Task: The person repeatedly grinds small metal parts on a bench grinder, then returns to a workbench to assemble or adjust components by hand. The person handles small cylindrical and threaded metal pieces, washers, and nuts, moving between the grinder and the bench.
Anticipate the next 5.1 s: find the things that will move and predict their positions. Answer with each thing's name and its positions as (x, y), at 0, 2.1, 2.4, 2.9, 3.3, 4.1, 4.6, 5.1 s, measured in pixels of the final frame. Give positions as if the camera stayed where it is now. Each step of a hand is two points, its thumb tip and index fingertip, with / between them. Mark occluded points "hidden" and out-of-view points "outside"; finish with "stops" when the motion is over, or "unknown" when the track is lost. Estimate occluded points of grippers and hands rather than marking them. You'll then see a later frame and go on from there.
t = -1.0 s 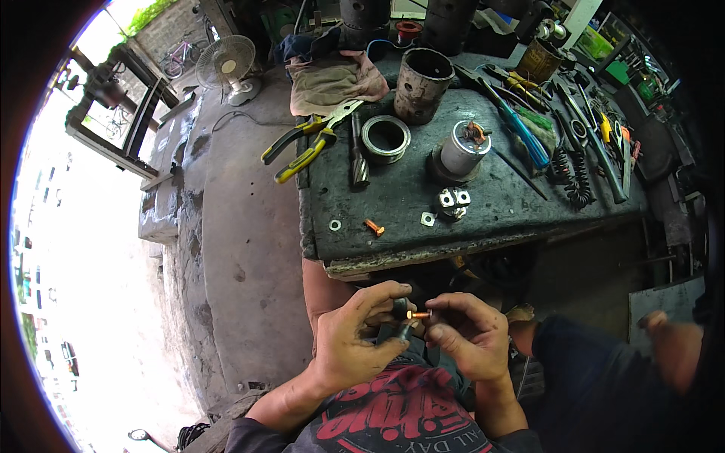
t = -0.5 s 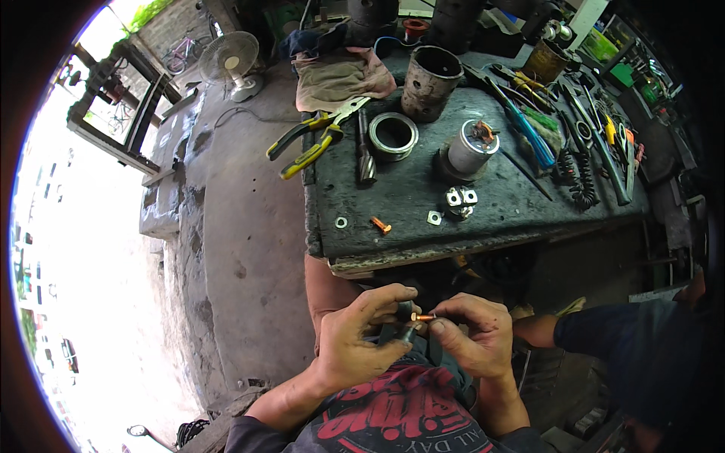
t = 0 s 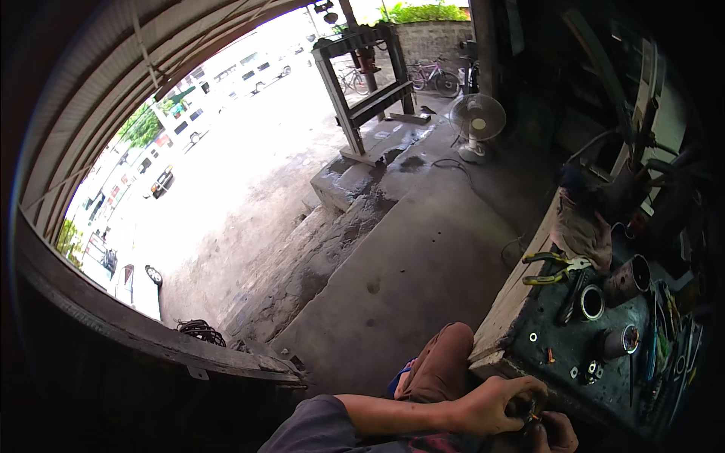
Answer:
copper bolt: (532, 420) (517, 418) (527, 421) (531, 423) stops
left hand: (521, 421)/(545, 388) (501, 422)/(521, 388) (504, 429)/(529, 395) (502, 435)/(529, 400) (509, 432)/(535, 397) (507, 434)/(534, 404) (511, 435)/(537, 412) (504, 435)/(534, 399)
right hand: (539, 422)/(545, 409) (512, 432)/(527, 417) (521, 433)/(535, 417) (523, 434)/(536, 420) (525, 434)/(539, 420) (526, 435)/(537, 420) (530, 435)/(533, 425) (530, 437)/(543, 422)

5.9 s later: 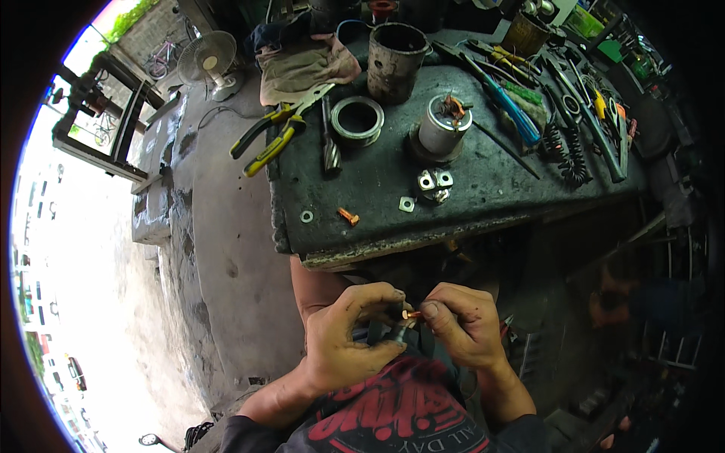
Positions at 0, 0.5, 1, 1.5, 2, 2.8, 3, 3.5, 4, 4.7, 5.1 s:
copper bolt: (411, 315) (390, 176) (390, 200) stops
copper bolt: (348, 216) (348, 216) (348, 217) (355, 253) (363, 289) (365, 303) (368, 302) (378, 304) (378, 296) (383, 296) (423, 294)
left hand: (399, 338)/(392, 288) (324, 280)/(300, 243) (309, 255)/(296, 230) (346, 283)/(350, 261) (363, 308)/(363, 264) (370, 311)/(369, 272) (359, 318)/(370, 272) (375, 311)/(377, 273) (373, 300)/(379, 260) (372, 298)/(380, 262) (351, 273)/(358, 221)
right hand: (416, 313)/(418, 307) (393, 193)/(402, 181) (362, 234)/(371, 217) (369, 268)/(371, 248) (383, 302)/(386, 281) (390, 312)/(386, 298) (391, 310)/(387, 299) (396, 309)/(396, 299) (396, 301)/(391, 292) (402, 307)/(406, 293) (431, 306)/(444, 290)

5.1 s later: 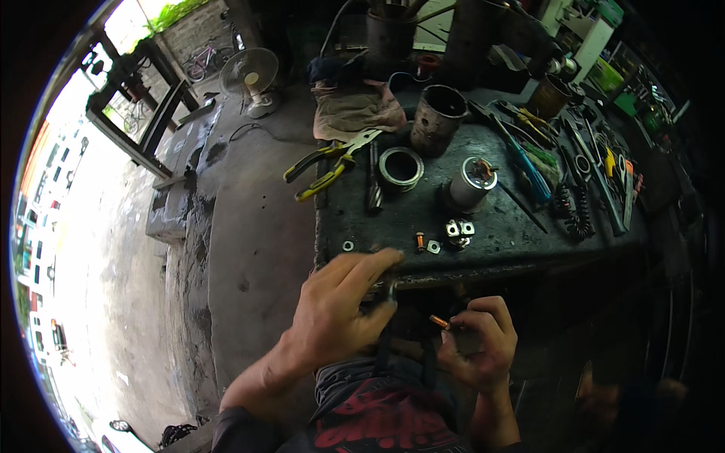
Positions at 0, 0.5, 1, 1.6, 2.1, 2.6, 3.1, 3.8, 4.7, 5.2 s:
copper bolt: (439, 323) (452, 331) (434, 315) (268, 289) (138, 190) (115, 263) hidden hidden hidden hidden
left hand: (381, 299)/(396, 255) (380, 258)/(406, 215) (320, 252)/(335, 217) (256, 297)/(283, 271) (126, 174)/(150, 210) (121, 272)/(146, 292) (105, 191)/(129, 179) (127, 115)/(132, 115) (177, 61)/(181, 61) (194, 48)/(196, 48)
right hand: (445, 335)/(457, 321) (457, 341)/(468, 330) (439, 325)/(449, 309) (277, 310)/(273, 266) (113, 220)/(135, 148) (97, 278)/(103, 259) (112, 184)/(123, 176) (236, 149)/(242, 150) (218, 93)/(223, 93) (217, 43)/(219, 44)

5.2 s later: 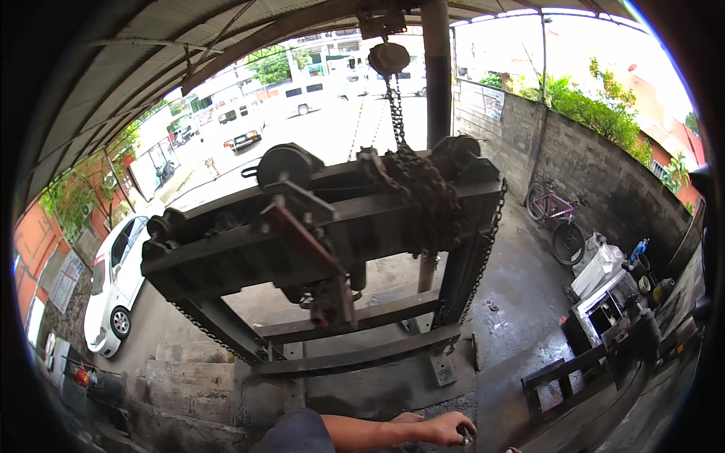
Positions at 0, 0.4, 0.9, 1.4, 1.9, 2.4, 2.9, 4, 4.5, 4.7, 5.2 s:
left hand: (465, 440)/(475, 432) (550, 377)/(553, 373) (590, 350)/(592, 349) (592, 316)/(592, 319) (602, 321)/(604, 322) (606, 317)/(606, 323) (605, 319)/(607, 322) (608, 321)/(607, 325) stops
right hand: (508, 451)/(510, 448) (553, 418)/(554, 418) (607, 365)/(617, 359) (601, 373)/(603, 374) (605, 325)/(603, 325) (611, 324)/(610, 325) (615, 319)/(614, 320) (613, 325)/(609, 324) stops

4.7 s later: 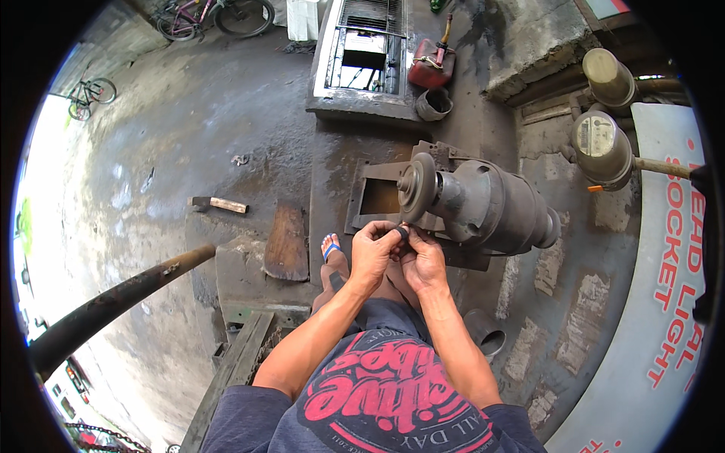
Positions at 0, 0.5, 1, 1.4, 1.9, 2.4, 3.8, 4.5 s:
copper bolt: hidden hidden hidden hidden hidden hidden (420, 248) (403, 245)
left hand: (401, 229)/(397, 228) (405, 228)/(399, 227) (407, 227)/(402, 225) (407, 227)/(402, 225) (406, 227)/(400, 225) (405, 227)/(400, 227) (410, 259)/(407, 246) (393, 246)/(400, 241)
right hand: (413, 229)/(404, 224) (416, 227)/(407, 223) (419, 227)/(410, 223) (417, 226)/(410, 223) (417, 226)/(410, 225) (416, 226)/(408, 224) (428, 247)/(418, 246) (411, 250)/(403, 246)

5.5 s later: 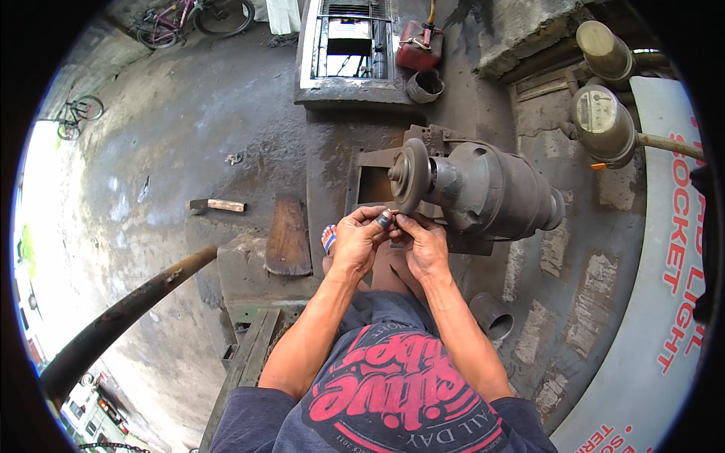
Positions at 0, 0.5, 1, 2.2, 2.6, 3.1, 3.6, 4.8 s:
left hand: (385, 212)/(387, 208) (389, 220)/(387, 213) (394, 215)/(392, 207) (391, 214)/(389, 208) (385, 217)/(383, 214) (391, 215)/(391, 212) (373, 229)/(376, 222) (388, 219)/(389, 214)

